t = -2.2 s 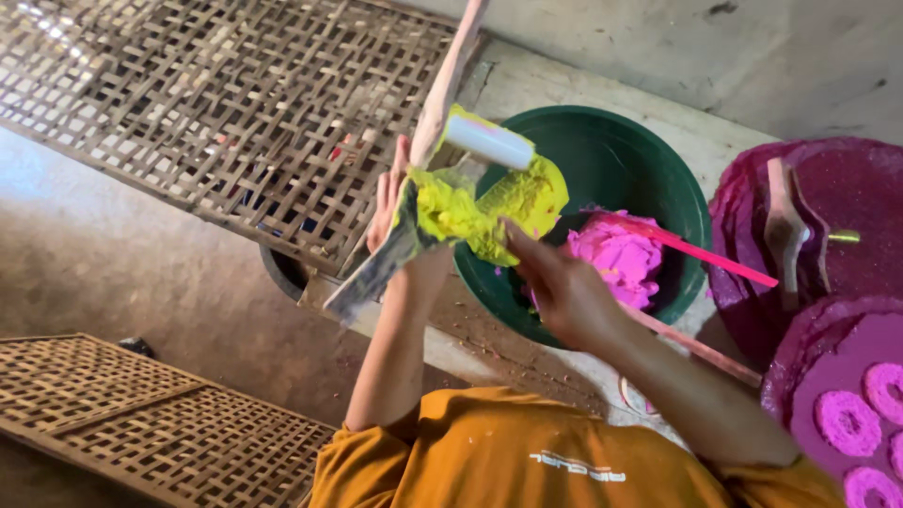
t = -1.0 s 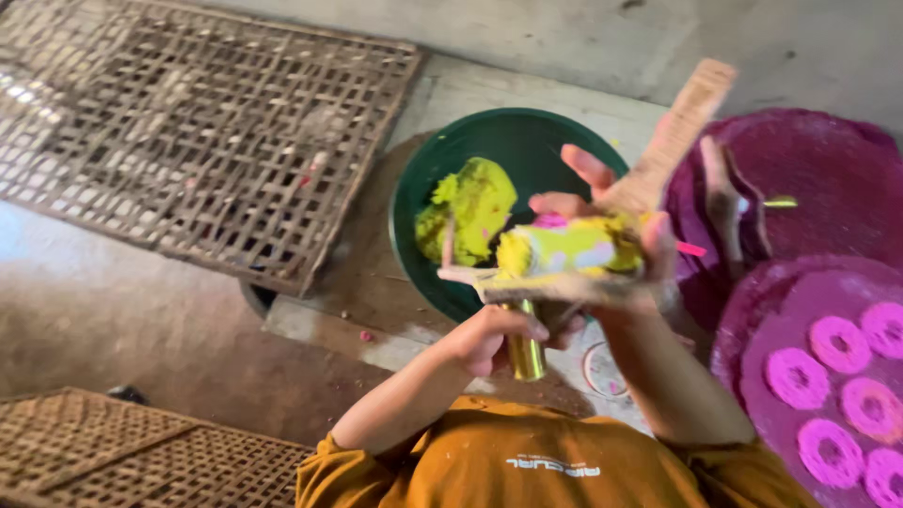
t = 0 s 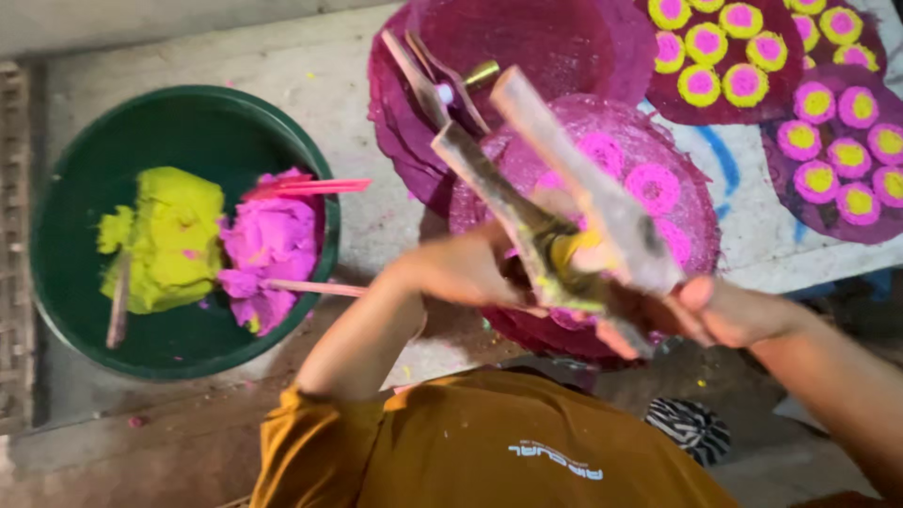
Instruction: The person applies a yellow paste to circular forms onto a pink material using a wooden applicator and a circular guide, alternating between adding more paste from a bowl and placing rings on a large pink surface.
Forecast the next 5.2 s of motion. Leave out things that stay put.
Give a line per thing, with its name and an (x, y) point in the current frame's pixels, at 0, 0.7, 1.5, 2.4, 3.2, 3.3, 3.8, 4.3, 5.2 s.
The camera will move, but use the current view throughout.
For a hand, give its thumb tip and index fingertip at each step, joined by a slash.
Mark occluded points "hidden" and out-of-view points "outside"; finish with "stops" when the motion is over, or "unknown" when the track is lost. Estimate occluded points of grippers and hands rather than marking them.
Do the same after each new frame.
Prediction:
wooden press base with brass barrel: (547, 261) (546, 219) (610, 267) (628, 209) (611, 158) (606, 152) (581, 146) (608, 136) (693, 164)
wooden press handle with white plunger: (614, 226) (582, 195) (658, 246) (672, 186) (645, 126) (635, 127) (615, 127) (644, 117) (723, 136)
left hand: (546, 321)/(587, 213) (463, 122)/(488, 130) (541, 156)/(564, 162) (560, 88)/(584, 103) (553, 35)/(565, 55) (544, 32)/(556, 56) (539, 31)/(546, 58) (567, 26)/(572, 55) (648, 44)/(649, 71)
right hand: (698, 283)/(585, 292) (625, 218)/(628, 277) (700, 278)/(696, 331) (713, 220)/(709, 271) (685, 148)/(673, 207) (668, 151)/(675, 202) (655, 144)/(632, 155) (672, 136)/(663, 149) (754, 158)/(747, 179)

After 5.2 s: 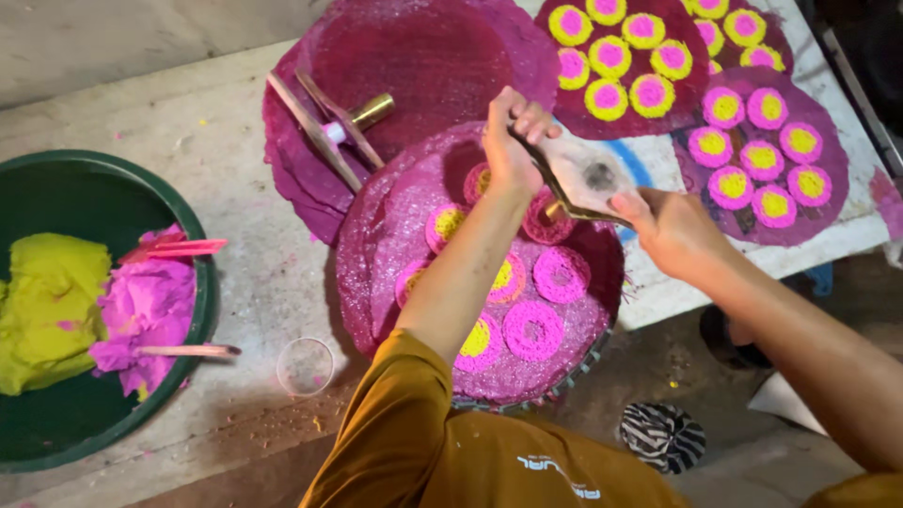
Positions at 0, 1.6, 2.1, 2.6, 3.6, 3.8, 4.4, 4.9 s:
wooden press base with brass barrel: (564, 202) (573, 266) outside outside outside outside outside outside
wooden press handle with white plunger: (588, 174) (610, 246) outside outside outside outside outside outside
wooden spatula for yellow paste: outside outside outside outside outside (33, 401) (0, 435) outside
left hand: (504, 86)/(511, 112) (554, 213)/(567, 184) outside outside outside outside outside outside
right hand: (614, 197)/(622, 211) (646, 287)/(616, 272) outside outside outside (6, 399)/(17, 357) (33, 456)/(8, 432) outside/(11, 445)

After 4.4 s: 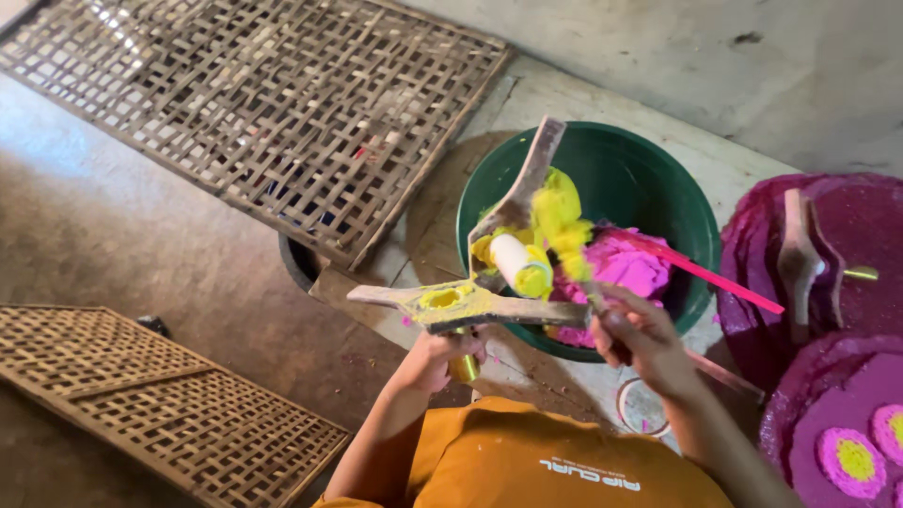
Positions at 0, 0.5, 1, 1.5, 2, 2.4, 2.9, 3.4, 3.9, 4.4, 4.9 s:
wooden press base with brass barrel: (449, 306) (482, 287) (481, 277) (448, 223) (454, 236) (454, 256) (469, 263) (745, 437) outside outside outside
wooden press handle with white plunger: (508, 230) (530, 213) (529, 227) (457, 144) (478, 163) (490, 200) (556, 200) outside outside outside outside
wooden spatula for yellow paste: (586, 282) (614, 304) (538, 286) (502, 309) (547, 279) (508, 267) (522, 256) (535, 247) stops
left hand: (473, 342)/(482, 323) (506, 292)/(500, 241) (508, 289)/(500, 234) (474, 222)/(451, 185) (469, 226)/(452, 185) (466, 247)/(466, 213) (509, 306)/(517, 279) (763, 486)/(770, 448) outside outside outside
right hand: (609, 316)/(593, 285) (661, 316)/(637, 306) (589, 307)/(580, 286) (559, 332)/(536, 293) (581, 305)/(558, 278) (565, 289)/(541, 252) (630, 247)/(635, 169) outside outside outside outside

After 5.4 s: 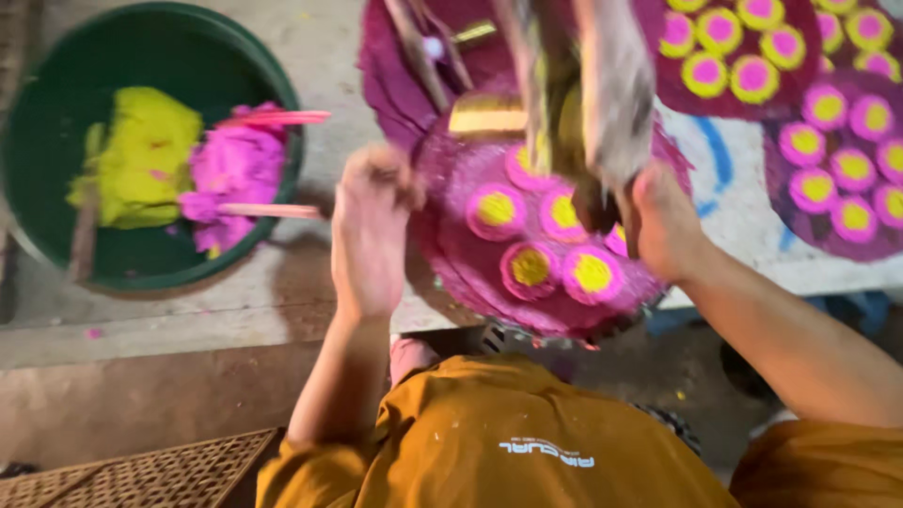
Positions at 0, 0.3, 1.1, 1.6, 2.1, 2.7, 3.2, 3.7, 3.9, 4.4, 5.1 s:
wooden press base with brass barrel: (543, 113) (385, 38) (362, 97) (362, 97) (362, 97) (362, 97) (362, 97) (362, 97) (362, 97) (339, 99) (564, 144)
wooden press handle with white plunger: (614, 92) (405, 17) (343, 112) (343, 112) (343, 112) (343, 112) (343, 112) (343, 112) (343, 112) (307, 97) (607, 144)
thin circular guide ring: (356, 273) (356, 273) (356, 273) (356, 273) (356, 273) (356, 273) (356, 273) (356, 273) (356, 273) (356, 273) (333, 281)
pink mesh sheet with pink paste rings: (560, 212) (560, 212) (538, 225) (543, 208) (536, 207) (630, 174) (726, 177) (725, 192) stops
left hand: (337, 186)/(395, 163) (307, 311)/(326, 304) (399, 246)/(402, 226) (453, 207)/(445, 188) (446, 208)/(436, 192) (584, 102)/(574, 100) (659, 98)/(649, 91) (459, 210)/(414, 196) (474, 257)/(459, 246) (433, 255)/(437, 247) (324, 283)/(316, 283)
right hand: (648, 179)/(585, 197) (416, 87)/(441, 90) (608, 171)/(623, 152) (646, 186)/(658, 181) (646, 180)/(657, 167) (786, 129)/(789, 127) (897, 175)/outside (670, 120)/(670, 104) (492, 133)/(493, 111) (349, 124)/(370, 93) (620, 206)/(561, 205)

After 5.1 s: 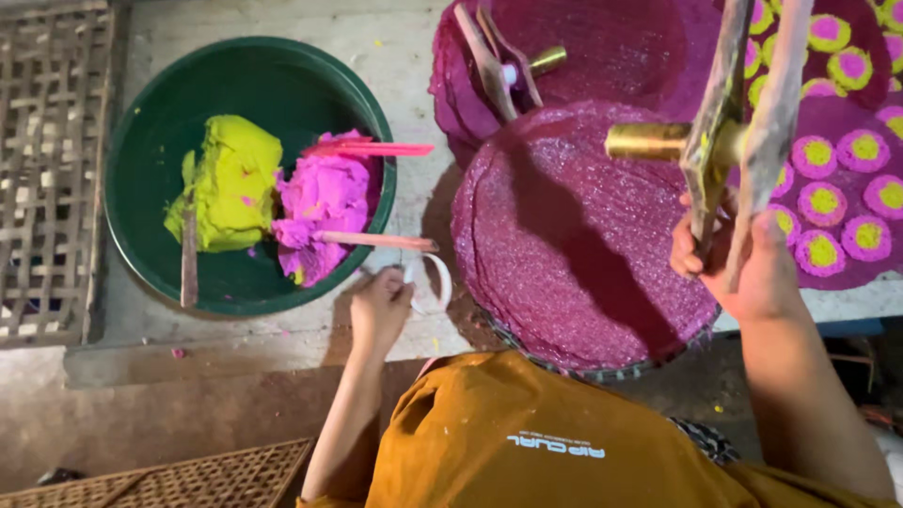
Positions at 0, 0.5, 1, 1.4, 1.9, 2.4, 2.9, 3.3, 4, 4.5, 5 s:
wooden press base with brass barrel: (701, 144) (571, 201) (528, 207) (545, 206) (530, 218) (679, 183) (733, 233) (742, 237) (739, 244) (769, 253) (617, 400)
wooden press handle with white plunger: (765, 144) (611, 174) (538, 170) (551, 171) (539, 186) (720, 178) (765, 236) (775, 244) (769, 249) (810, 258) (716, 434)
thin circular guide ring: (427, 282) (523, 228) (523, 228) (523, 228) (523, 228) (534, 232) (535, 239) (535, 239) (519, 237) (545, 185) (535, 145)
left hand: (416, 284)/(406, 284) (504, 182)/(497, 151) (426, 124)/(444, 141) (448, 130)/(462, 148) (441, 136)/(453, 154) (545, 261)/(514, 190) (566, 264)/(556, 232) (553, 264)/(538, 220) (531, 271)/(513, 211) (580, 230)/(548, 146) (663, 447)/(703, 395)
right hand: (774, 212)/(687, 210) (670, 209)/(622, 245) (586, 175)/(624, 223) (591, 179)/(630, 210) (584, 190)/(597, 211) (760, 219)/(698, 244) (782, 281)/(708, 286) (791, 291)/(716, 293) (774, 295)/(709, 299) (804, 310)/(735, 306) (773, 459)/(764, 380)

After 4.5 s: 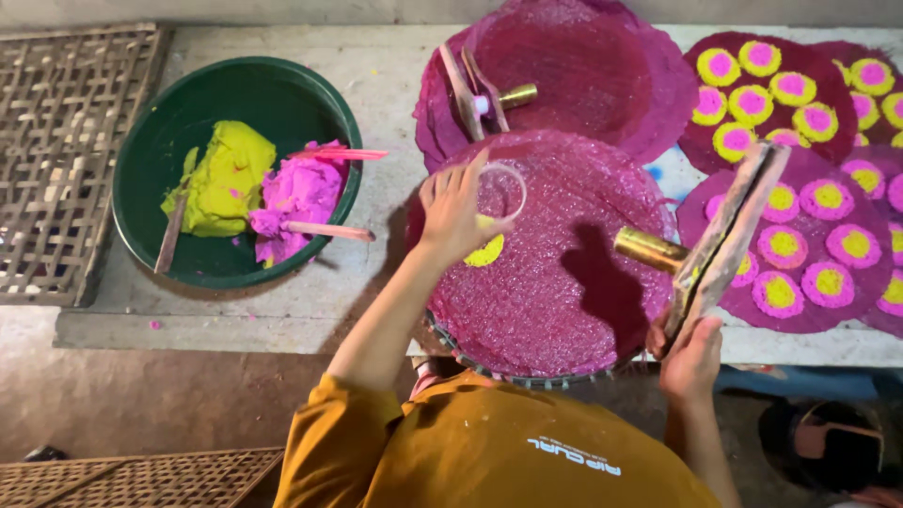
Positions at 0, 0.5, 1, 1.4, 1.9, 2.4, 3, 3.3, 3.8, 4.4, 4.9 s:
wooden press base with brass barrel: (691, 265) (511, 364) (368, 396) (54, 305) (59, 240) (111, 219) (88, 206) (35, 197) (71, 223) (88, 217) (91, 209)
wooden press handle with white plunger: (722, 268) (584, 387) (337, 402) (185, 232) (15, 162) (71, 146) (47, 137) outside (85, 145) (115, 156) (102, 128)
wooden spatula for yellow paste: (172, 231) (172, 231) (172, 231) (172, 231) (162, 239) (195, 167) (217, 231) (233, 230) (154, 154) (99, 196) (76, 150)
thin circular guide ring: (497, 193) (491, 161) stops
left hand: (517, 230)/(487, 150) (549, 412)/(589, 365) (340, 387)/(363, 356) (61, 323)/(99, 310) (96, 224)/(88, 216) (140, 209)/(116, 197) (115, 197)/(81, 181) (54, 184)/(6, 162) (96, 216)/(67, 179) (114, 223)/(102, 192) (123, 208)/(97, 172)
right hand: (720, 319)/(664, 317) (635, 419)/(638, 350) (325, 412)/(375, 396) (203, 177)/(195, 171) (125, 239)/(136, 235) (207, 174)/(174, 158) (220, 248)/(202, 233) (217, 226)/(228, 225) (120, 150)/(147, 151) (84, 190)/(79, 184) (22, 133)/(38, 135)

